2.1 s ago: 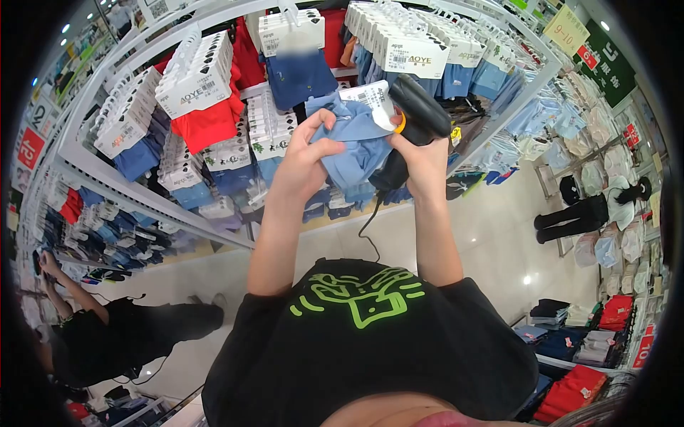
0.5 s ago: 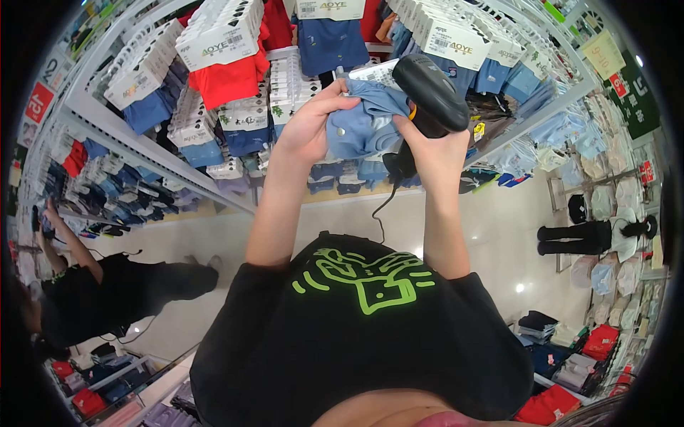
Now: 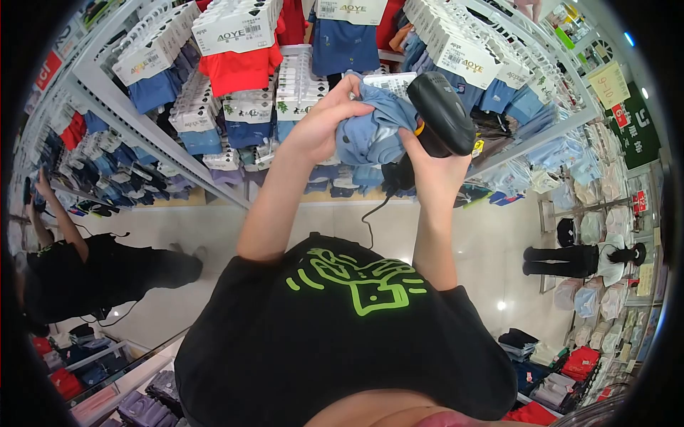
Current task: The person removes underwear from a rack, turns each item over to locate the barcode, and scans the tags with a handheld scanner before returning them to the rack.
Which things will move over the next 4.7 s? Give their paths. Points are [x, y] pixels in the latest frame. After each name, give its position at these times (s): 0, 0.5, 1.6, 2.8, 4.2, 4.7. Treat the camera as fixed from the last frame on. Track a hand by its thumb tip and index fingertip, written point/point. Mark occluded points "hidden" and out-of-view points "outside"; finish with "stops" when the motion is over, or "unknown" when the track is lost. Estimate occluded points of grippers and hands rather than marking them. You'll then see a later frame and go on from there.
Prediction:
black handheld barcode scanner: [438, 120] [462, 128] [457, 150] [389, 208] [489, 200] [491, 150]
light blue underwear on white card: [376, 123] [375, 121] [361, 41] [351, 32] stops
dark blue underwear with small print on white card: [462, 75] [462, 75] [462, 75] [462, 75] [422, 156] [419, 150]
left hand: [366, 107]/[368, 93] [321, 115]/[324, 90] [356, 20]/[349, 13] [457, 65]/[442, 32] [415, 133]/[410, 101] [416, 147]/[401, 102]
right hand: [406, 129]/[421, 119] [427, 133]/[451, 110] [433, 156]/[444, 134] [379, 220]/[383, 214] [462, 209]/[487, 175] [457, 169]/[468, 133]

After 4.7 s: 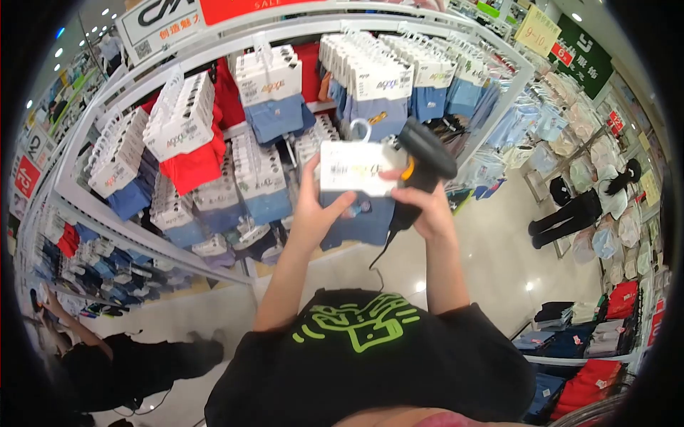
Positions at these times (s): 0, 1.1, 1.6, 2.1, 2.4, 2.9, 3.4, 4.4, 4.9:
black handheld barcode scanner: [424, 163] hidden hidden [369, 216] [381, 202] [401, 177] [421, 153] [432, 179] [423, 179]
dark blue underwear with small print on white card: [358, 192] [394, 189] [398, 190] [398, 177] [397, 179] [376, 199] [393, 171] [386, 175] [380, 193]
left hand: [352, 191]/[328, 155] [416, 249]/[418, 218] [359, 175]/[365, 173] [353, 177]/[358, 172] [362, 186]/[362, 175] [358, 171]/[371, 180] [356, 187]/[356, 175] [395, 193]/[392, 194] [376, 196]/[375, 200]
right hand: [396, 196]/[398, 157] [381, 155]/[369, 160] [379, 175]/[355, 171] [397, 174]/[376, 165] [387, 175]/[371, 165] unknown

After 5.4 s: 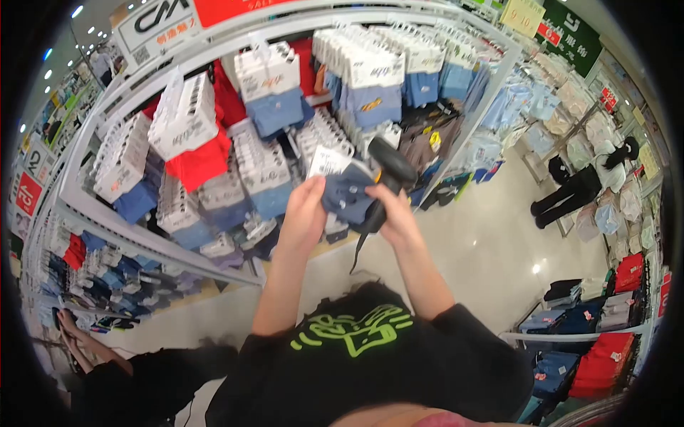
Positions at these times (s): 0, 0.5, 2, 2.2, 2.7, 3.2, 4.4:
black handheld barcode scanner: [389, 174] [366, 176] [377, 195] [381, 198] [365, 185] [325, 232] [351, 258]
dark blue underwear with small print on white card: [344, 188] [309, 190] [313, 206] [323, 200] [303, 215] [294, 177] [278, 103]
left hand: [319, 177]/[334, 172] [273, 182]/[292, 177] [282, 209]/[278, 213] [281, 215]/[280, 212] [288, 219]/[277, 184] [286, 182]/[286, 175] [268, 98]/[267, 91]
right hand: [369, 189]/[372, 175] [337, 192]/[350, 174] [342, 210]/[354, 196] [342, 215]/[355, 195] [335, 216]/[338, 179] [312, 260]/[313, 247] [341, 294]/[346, 282]

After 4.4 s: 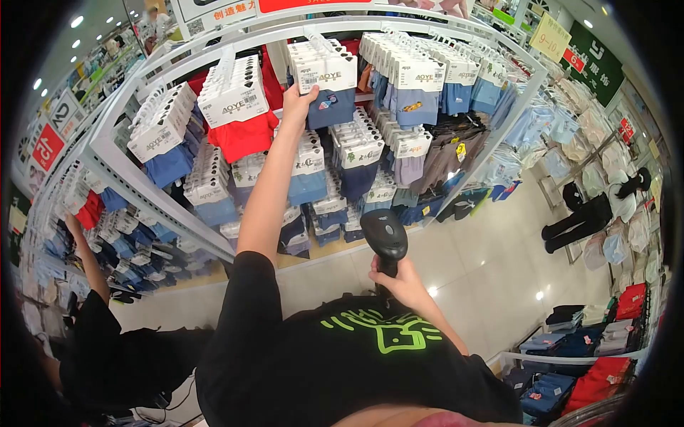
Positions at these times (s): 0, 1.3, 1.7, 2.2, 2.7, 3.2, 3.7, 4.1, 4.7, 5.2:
black handheld barcode scanner: [385, 241] [429, 224] [420, 224] [469, 199] [491, 145] [491, 129] [456, 121] [418, 129] [411, 134] [410, 131]
periwinkle underwear with yellow car print on white card: [418, 92] [425, 89] [419, 92] [433, 102] [431, 172] [464, 182] [477, 186] [456, 188] stops
left hand: [319, 86]/[318, 80] [416, 74]/[393, 61] [414, 73]/[395, 65] [426, 76]/[409, 65] [413, 137]/[404, 127] [444, 202]/[436, 141] [459, 198]/[464, 182] [451, 164]/[458, 160] [440, 186]/[447, 183] [442, 171]/[441, 168]
right hand: [372, 275]/[377, 264] [426, 255]/[431, 239] [427, 251]/[426, 247] [454, 225]/[458, 217] [459, 178]/[470, 165] [486, 164]/[475, 151] [447, 142]/[456, 148] [424, 160]/[425, 163] [421, 167]/[415, 165] [426, 169]/[417, 164]

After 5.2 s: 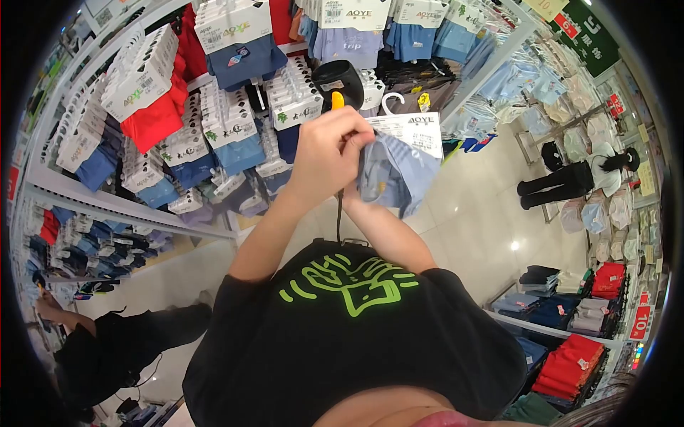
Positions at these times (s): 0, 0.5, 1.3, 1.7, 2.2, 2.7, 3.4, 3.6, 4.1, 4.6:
black handheld barcode scanner: [338, 86] [336, 91] [325, 88] [321, 92] [345, 112] [368, 131] [440, 105] [462, 110] [426, 97] [441, 115]
periwinkle underwear with yellow car print on white card: [401, 160] [396, 139] [387, 159] [383, 167] [331, 114] [311, 116] [349, 111] [364, 114] [356, 113] [368, 117]
left hand: [371, 143]/[370, 140] [376, 155]/[370, 144] [368, 119]/[368, 134] [369, 133]/[365, 154] [334, 150]/[319, 128] [263, 108]/[283, 103] [339, 139]/[321, 120] [347, 152]/[327, 120] [352, 130]/[339, 114] [362, 139]/[351, 124]
right hand: [361, 133]/[347, 128] [360, 133]/[339, 124] [350, 135]/[326, 126] [345, 140]/[323, 133] [350, 127]/[332, 117] [353, 125]/[333, 117] [379, 110]/[404, 105] [401, 106]/[423, 101] [354, 147]/[389, 118] [362, 156]/[394, 125]

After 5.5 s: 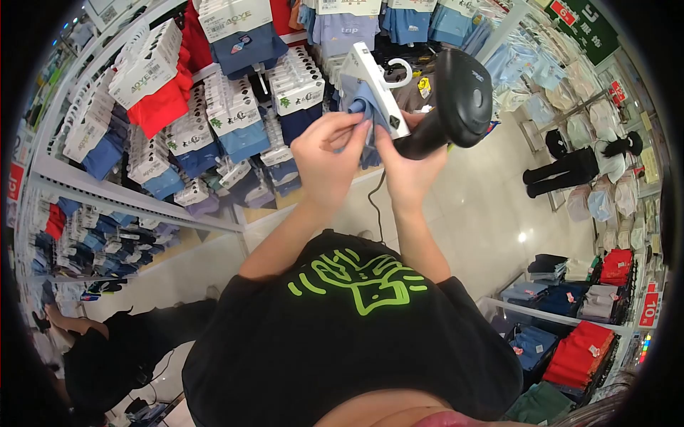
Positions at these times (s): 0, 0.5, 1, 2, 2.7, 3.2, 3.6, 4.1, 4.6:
black handheld barcode scanner: [456, 105] [467, 104] [441, 90] [454, 82] [474, 88] [480, 114] [482, 102] [431, 71] [386, 86]
periwinkle underwear with yellow car print on white card: [370, 100] [377, 111] [370, 115] [387, 102] [399, 104] [378, 110] [376, 106] [347, 105] [339, 99]
left hand: [366, 125]/[360, 114] [352, 118]/[333, 122] [377, 120]/[355, 120] [383, 109]/[373, 98] [354, 81]/[370, 90] [323, 80]/[346, 75] [336, 107]/[334, 99] [318, 85]/[310, 80] [352, 112]/[337, 82]
right hand: [380, 126]/[406, 116] [406, 121]/[428, 114] [371, 137]/[409, 114] [386, 124]/[418, 104] [424, 116]/[443, 100] [396, 139]/[427, 121] [403, 127]/[432, 106] [389, 131]/[404, 89] [363, 127]/[369, 111]

